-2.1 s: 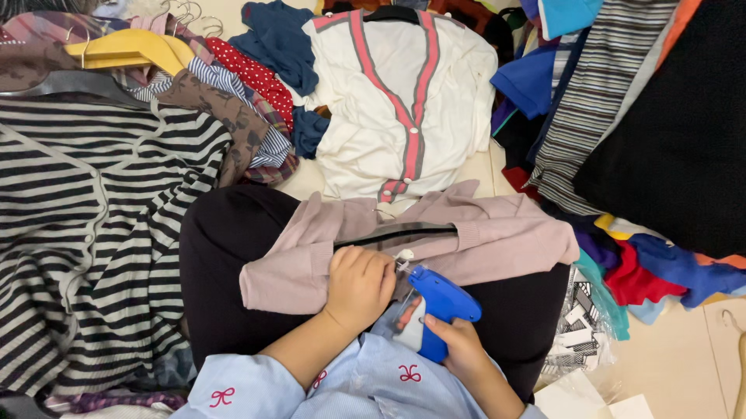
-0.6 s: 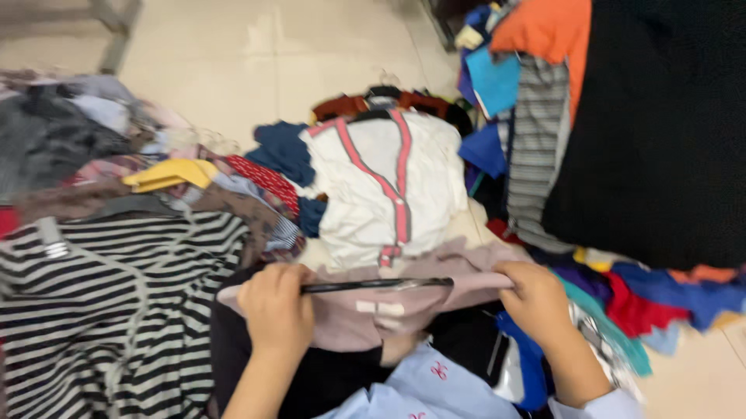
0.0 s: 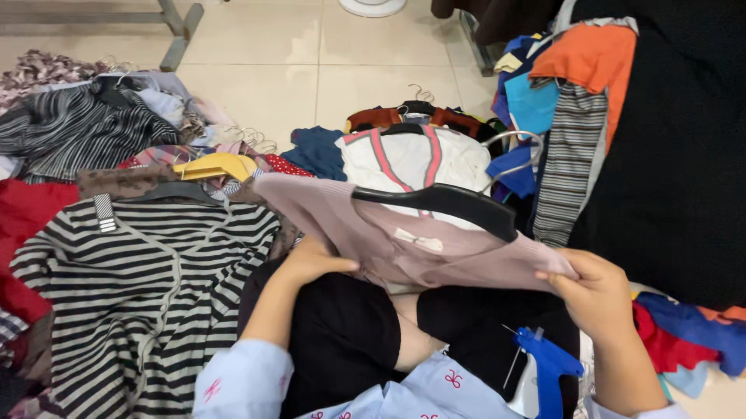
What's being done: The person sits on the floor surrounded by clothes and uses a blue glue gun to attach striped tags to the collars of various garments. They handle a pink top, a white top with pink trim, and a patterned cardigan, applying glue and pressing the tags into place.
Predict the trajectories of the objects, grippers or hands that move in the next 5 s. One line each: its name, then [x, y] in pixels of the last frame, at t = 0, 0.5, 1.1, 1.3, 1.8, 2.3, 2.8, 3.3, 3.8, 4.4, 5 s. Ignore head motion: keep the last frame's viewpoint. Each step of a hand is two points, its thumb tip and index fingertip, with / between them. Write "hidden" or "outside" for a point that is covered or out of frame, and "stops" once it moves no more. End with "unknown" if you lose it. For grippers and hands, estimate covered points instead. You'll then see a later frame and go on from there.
pink top on black hanger: [420, 247] [402, 221] [335, 238] [306, 244] [185, 290] [205, 285] [198, 275] [187, 288] [183, 267] stops
left hand: [359, 273]/[352, 236] [419, 286]/[411, 258] [300, 258]/[299, 237] [209, 261]/[206, 254] outside [221, 321]/[238, 333] [56, 344]/[66, 346] [237, 335]/[218, 336] [349, 190]/[350, 187] [376, 231]/[348, 229] [391, 268]/[378, 262]
right hand: [539, 282]/[541, 267] [520, 245]/[524, 227] [411, 221]/[414, 217] [382, 214]/[391, 215] [212, 210]/[217, 207] [240, 214]/[243, 211] [248, 198]/[242, 198] [332, 222]/[336, 214] [477, 225]/[475, 222] [460, 221]/[466, 236] [458, 261]/[458, 263]

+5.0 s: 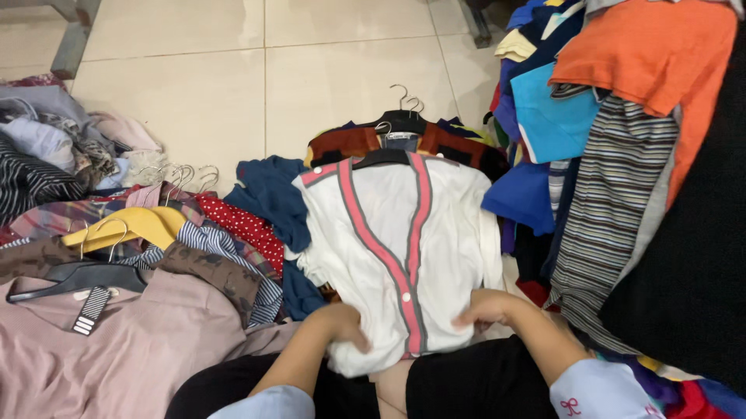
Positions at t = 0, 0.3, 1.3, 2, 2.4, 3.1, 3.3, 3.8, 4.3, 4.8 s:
white top with pink trim on hanger: [399, 258] [399, 256] [409, 228] [400, 268] [404, 283] [397, 279] [404, 281] [416, 324] [399, 318] [400, 305]
brown patterned cardigan on hanger: [402, 141] [402, 141] [386, 156] [407, 168] [400, 190] stops
left hand: [368, 360]/[354, 337] [337, 261]/[320, 264] [356, 215]/[339, 203] [346, 327]/[336, 298] [335, 260]/[331, 251] [316, 248]/[302, 237] [315, 246]/[312, 234] [298, 314]/[288, 292] [387, 375]/[389, 377] [391, 347]/[388, 348]
right hand: [455, 332]/[455, 325] [457, 276]/[475, 300] [474, 221]/[491, 186] [498, 335]/[499, 303] [483, 293]/[492, 265] [475, 300]/[474, 288] [481, 295]/[482, 275] [553, 324]/[576, 278] outside outside

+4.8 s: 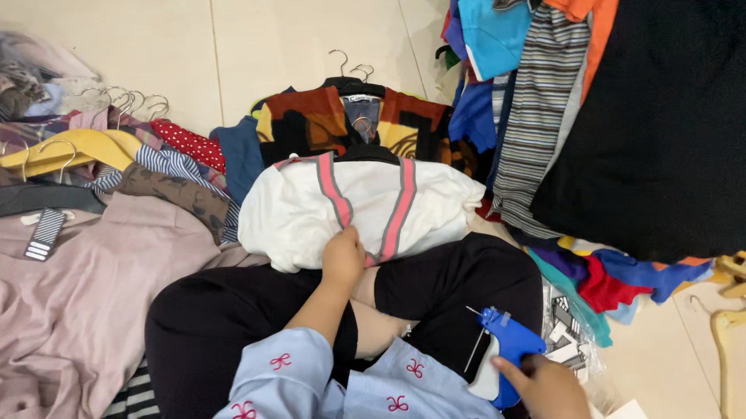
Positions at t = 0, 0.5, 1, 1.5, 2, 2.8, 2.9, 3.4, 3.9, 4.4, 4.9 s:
blue tagging gun: [508, 347] [467, 306] [416, 261] stops
left hand: [357, 251]/[355, 251] [386, 251]/[383, 256] [365, 243]/[364, 239] [370, 248]/[368, 241] [362, 248]/[362, 240] [362, 239]/[364, 240] [364, 239]/[366, 240] [374, 241]/[376, 242] [364, 239]/[365, 240] [376, 243]/[376, 243] [360, 245]/[359, 246]
right hand: [496, 365]/[519, 384] [453, 312]/[463, 316] [407, 264]/[419, 262] [403, 262]/[419, 259] [405, 262]/[421, 260] [409, 263]/[424, 262] [409, 264]/[426, 262] [403, 264]/[421, 262] [407, 266]/[424, 266] [404, 263]/[420, 262] [402, 263]/[416, 265]

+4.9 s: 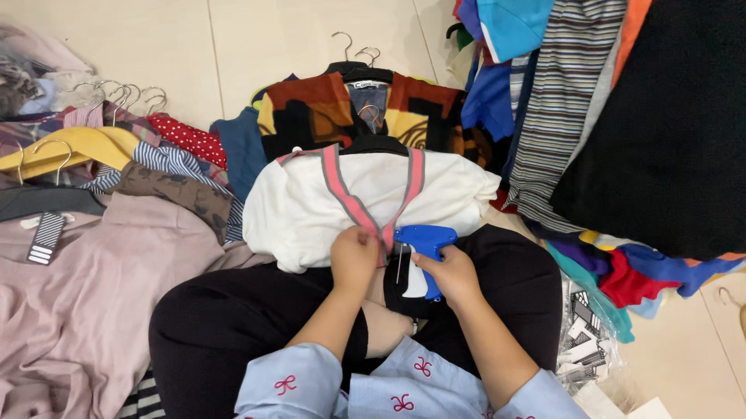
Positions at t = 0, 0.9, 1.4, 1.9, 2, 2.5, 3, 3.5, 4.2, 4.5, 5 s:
blue tagging gun: [424, 251] [425, 254] [425, 252] [424, 253] [424, 253] [426, 253] [429, 250] [432, 254] [516, 289] [541, 303] [539, 300]
left hand: [371, 243]/[369, 244] [379, 248]/[383, 242] [375, 244]/[377, 240] [381, 250]/[389, 237] [384, 249]/[389, 238] [392, 254]/[392, 244] [393, 256]/[393, 244] [373, 248]/[376, 239] [363, 248]/[366, 244] [378, 266]/[363, 263] [360, 282]/[352, 276]
right hand: [415, 262]/[430, 263] [414, 264]/[428, 262] [418, 264]/[432, 261] [418, 265]/[430, 264] [416, 265]/[430, 264] [416, 270]/[415, 259] [423, 262]/[424, 263] [423, 263]/[424, 259] [513, 306]/[526, 306] [540, 321]/[581, 310] [548, 316]/[581, 306]

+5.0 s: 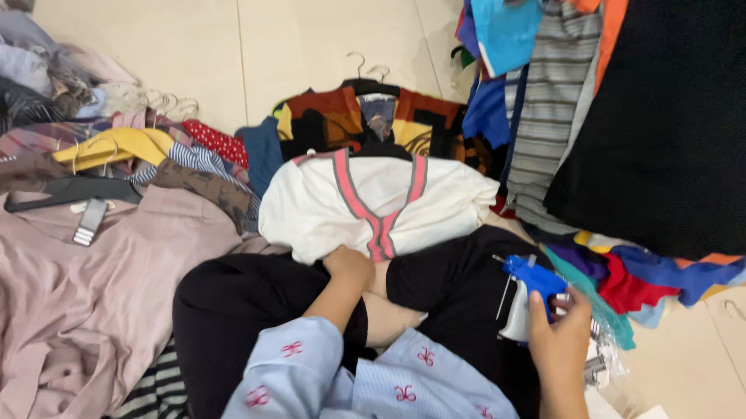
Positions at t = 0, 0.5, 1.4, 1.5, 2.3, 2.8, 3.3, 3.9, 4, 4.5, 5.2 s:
blue tagging gun: [532, 291] [537, 285] [522, 289] [528, 289] [537, 298] [537, 298] [537, 298] [537, 298] [537, 298] [462, 298] [435, 297]
black and white striped tag: hidden hidden hidden hidden [599, 365] [602, 366] [640, 371] [454, 324] [430, 308] [385, 280] [391, 287]
left hand: [365, 274]/[358, 270] [294, 178]/[281, 165] [348, 204]/[344, 189] [389, 241]/[392, 229] [486, 303]/[475, 272] [483, 303]/[469, 271] [445, 308]/[452, 268] [460, 329]/[472, 327] [434, 309]/[445, 311] [392, 284]/[398, 287] [395, 296]/[400, 303]
right hand: [537, 302]/[569, 294] [525, 301]/[553, 301] [500, 306]/[547, 304] [512, 310]/[550, 307] [547, 375]/[574, 374] [569, 388]/[578, 381] [641, 394]/[651, 390] [476, 359]/[481, 352] [513, 346]/[519, 348] [452, 330]/[464, 321] [427, 331]/[439, 322]

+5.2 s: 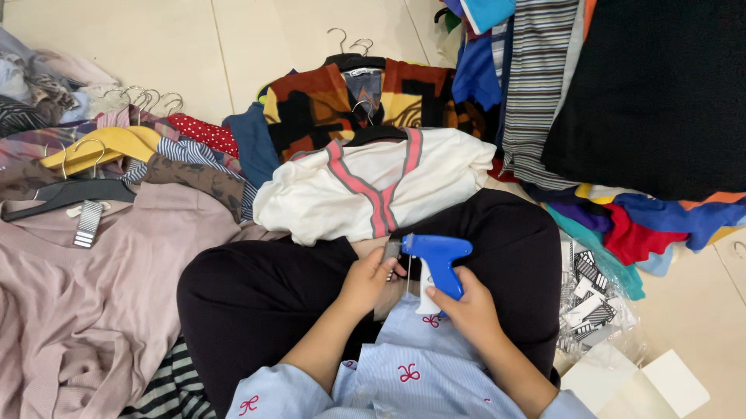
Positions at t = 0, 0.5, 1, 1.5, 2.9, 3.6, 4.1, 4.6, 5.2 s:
blue tagging gun: [436, 263] [431, 244] [442, 208] [436, 201] [427, 197] [440, 199] [424, 180] [412, 177] [408, 175]
black and white striped tag: [392, 257] [392, 245] [406, 194] [399, 187] [391, 185] [403, 187] [389, 175] [376, 170] [372, 170]
left hand: [396, 265]/[402, 272] [396, 243]/[397, 247] [371, 215]/[386, 183] [382, 214]/[376, 218] [357, 166]/[354, 161] [319, 188]/[308, 176] [354, 187]/[354, 164] [320, 155]/[326, 152] [328, 167]/[333, 162]
right hand: [430, 297]/[442, 287] [430, 241]/[408, 271] [446, 196]/[428, 216] [444, 194]/[419, 199] [437, 182]/[416, 208] [446, 187]/[427, 208] [419, 163]/[407, 182] [407, 169]/[394, 194] [405, 168]/[392, 192]

